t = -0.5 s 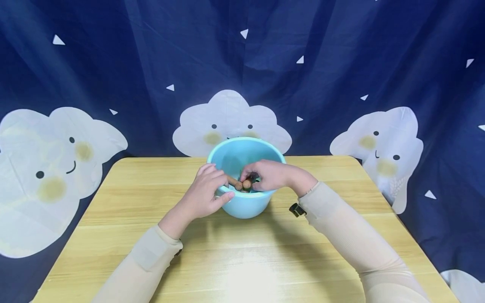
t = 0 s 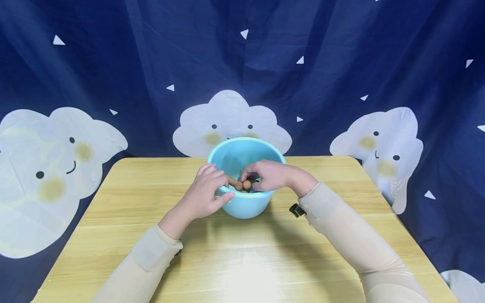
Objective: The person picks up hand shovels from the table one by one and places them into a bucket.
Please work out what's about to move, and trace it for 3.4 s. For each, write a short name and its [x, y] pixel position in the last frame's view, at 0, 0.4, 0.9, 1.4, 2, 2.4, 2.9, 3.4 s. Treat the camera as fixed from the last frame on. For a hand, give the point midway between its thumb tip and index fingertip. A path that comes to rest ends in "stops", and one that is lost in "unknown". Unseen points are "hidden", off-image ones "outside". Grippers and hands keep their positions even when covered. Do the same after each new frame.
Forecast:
right hand: [246, 185] [246, 185] [246, 184] [251, 179] [260, 182] [262, 188] [260, 198] [260, 198]

